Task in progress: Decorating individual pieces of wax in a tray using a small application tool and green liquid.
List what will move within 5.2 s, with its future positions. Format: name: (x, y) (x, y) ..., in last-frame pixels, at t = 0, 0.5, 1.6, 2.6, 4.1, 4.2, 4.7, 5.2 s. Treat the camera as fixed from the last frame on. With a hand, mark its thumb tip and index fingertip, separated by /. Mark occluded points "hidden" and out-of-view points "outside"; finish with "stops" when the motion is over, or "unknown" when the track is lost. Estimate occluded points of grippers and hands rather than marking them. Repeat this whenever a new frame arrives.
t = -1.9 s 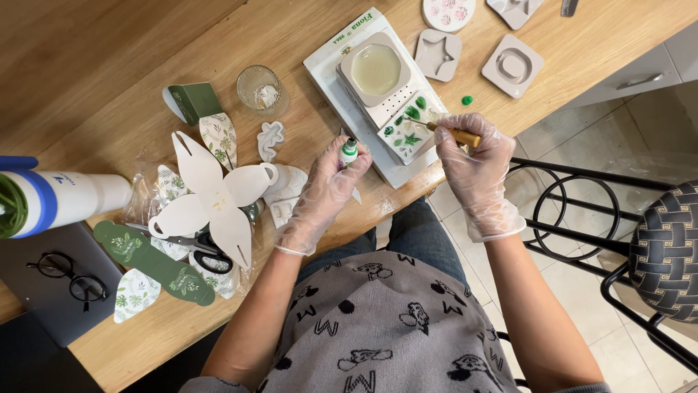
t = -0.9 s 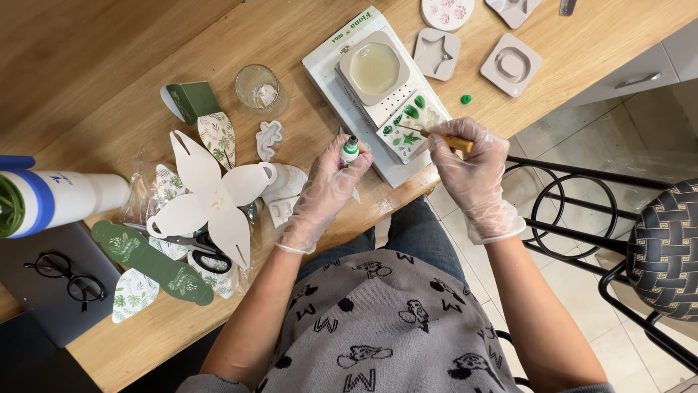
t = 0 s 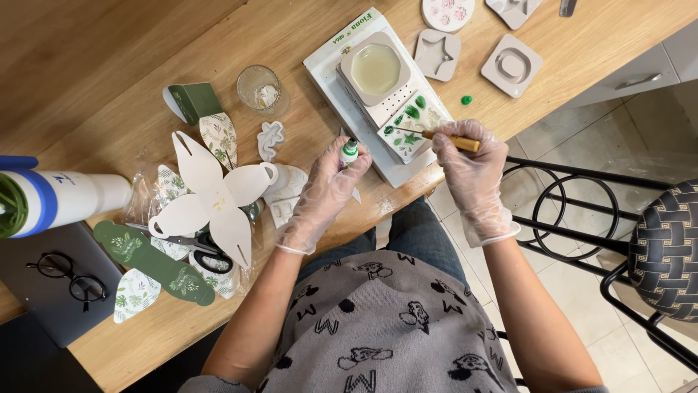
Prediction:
small green dye bottle: (349, 154) (352, 155) (379, 131) (359, 143) (390, 126) (388, 124) (390, 122) (381, 128)
wooden-handled needle tool: (436, 138) (461, 136) (524, 156) (492, 148) (460, 139) (459, 139) (454, 136) (454, 136)
left hand: (368, 156)/(367, 157) (373, 154)/(369, 155) (390, 143)/(384, 123) (368, 155)/(360, 138) (379, 120)/(383, 117) (392, 127)/(382, 114) (393, 124)/(381, 114) (380, 136)/(375, 118)
right hand: (435, 133)/(436, 129) (457, 130)/(460, 125) (545, 150)/(540, 154) (509, 143)/(512, 146) (464, 136)/(466, 134) stops

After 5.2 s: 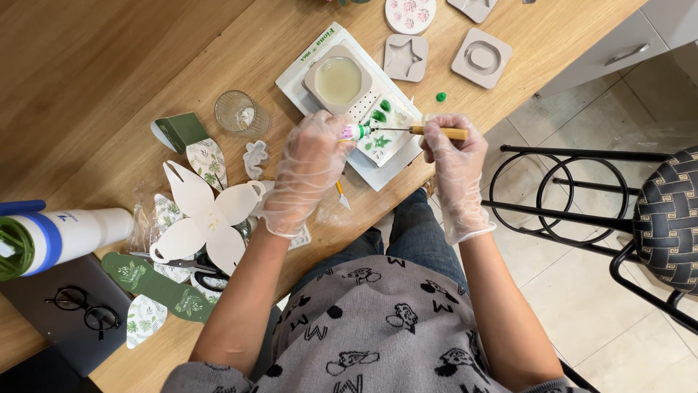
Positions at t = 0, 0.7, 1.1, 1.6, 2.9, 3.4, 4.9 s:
small green dye bottle: (352, 132) (329, 147) stops
left hand: (352, 140)/(346, 124) (342, 157)/(334, 138) (341, 161)/(334, 141) (340, 161)/(332, 143) stops
right hand: (428, 127)/(429, 126) (433, 118)/(435, 120) (428, 113)/(432, 116) (435, 108)/(437, 111) (429, 111)/(434, 117) (433, 110)/(436, 116) (427, 110)/(431, 113)

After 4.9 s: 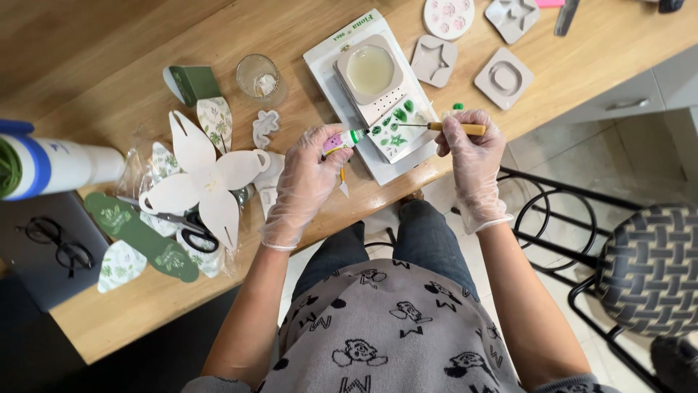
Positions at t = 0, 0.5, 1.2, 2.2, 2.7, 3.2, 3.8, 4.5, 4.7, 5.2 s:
small green dye bottle: (341, 140) (352, 154) (343, 151) (320, 167) stops
wooden-handled needle tool: (440, 127) (444, 140) (459, 116) (454, 124) (452, 108) (454, 150) (447, 149) (429, 144) stops
left hand: (353, 153)/(346, 134) (360, 159)/(351, 148) (353, 153)/(342, 150) unknown
right hand: (448, 120)/(450, 124) (441, 146)/(444, 136) (459, 118)/(461, 110) (455, 123)/(455, 112) (459, 109)/(457, 99) (457, 151)/(457, 141) (435, 150)/(442, 148) (423, 143)/(432, 138) stops

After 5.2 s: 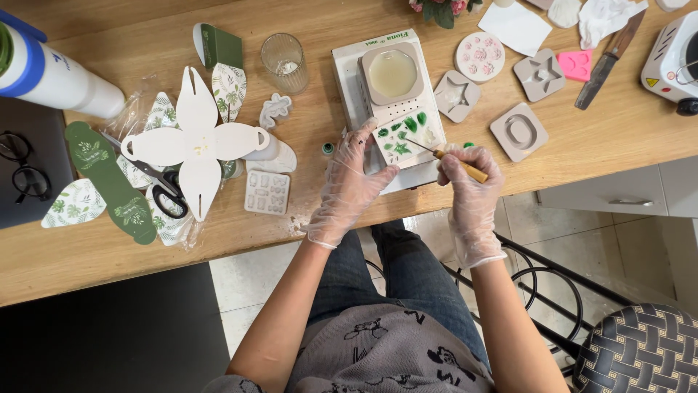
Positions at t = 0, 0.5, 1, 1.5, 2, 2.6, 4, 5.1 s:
left hand: (396, 170)/(377, 119) (394, 171)/(373, 116) (405, 186)/(410, 122) (405, 183)/(412, 120) (400, 173)/(384, 121) (398, 169)/(385, 123) stops
right hand: (442, 156)/(450, 155) (458, 156)/(465, 157) (457, 175)/(456, 172) (463, 174)/(458, 170) (449, 156)/(456, 157) stops

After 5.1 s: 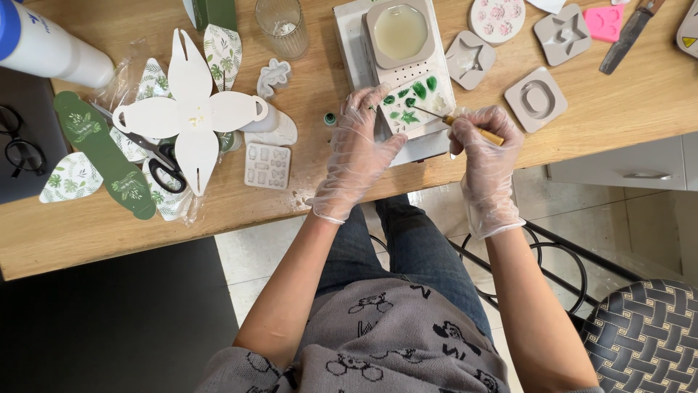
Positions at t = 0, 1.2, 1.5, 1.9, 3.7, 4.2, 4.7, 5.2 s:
wooden-handled needle tool: (456, 122) (461, 121) (472, 118) (452, 138) (457, 143) (464, 133) (476, 131) (464, 141)
left hand: (403, 139)/(389, 86) (402, 139)/(387, 87) (403, 141)/(387, 86) (428, 170)/(413, 84) (404, 138)/(388, 84) unknown
right hand: (452, 122)/(460, 125) (461, 120)/(467, 125) (473, 117)/(481, 122) (471, 144)/(466, 133) (450, 147)/(455, 140) (467, 133)/(472, 135) (489, 121)/(491, 130) (462, 144)/(471, 139)

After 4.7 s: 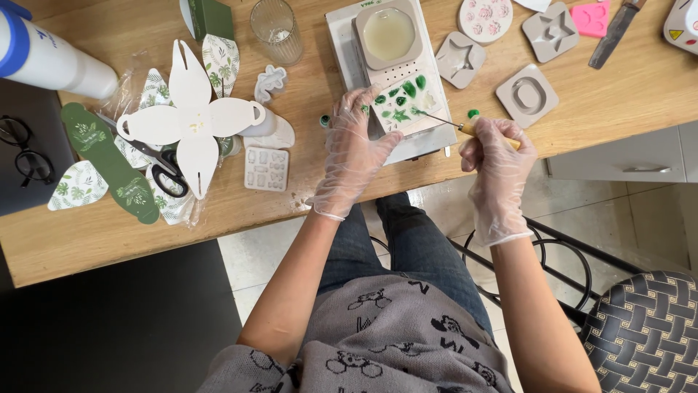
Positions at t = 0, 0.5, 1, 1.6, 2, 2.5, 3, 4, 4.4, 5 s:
wooden-handled needle tool: (468, 130) (457, 140) (454, 136) (452, 133) (453, 134) (453, 136) (452, 134) (455, 140) (454, 136) (451, 142)
right hand: (480, 119)/(482, 129) (455, 143)/(464, 138) (451, 138)/(458, 133) (451, 138)/(456, 134) (452, 137)/(457, 134) (452, 140)/(457, 137) (451, 135)/(457, 132) (453, 144)/(460, 142) (453, 139)/(459, 137) (450, 152)/(453, 145)

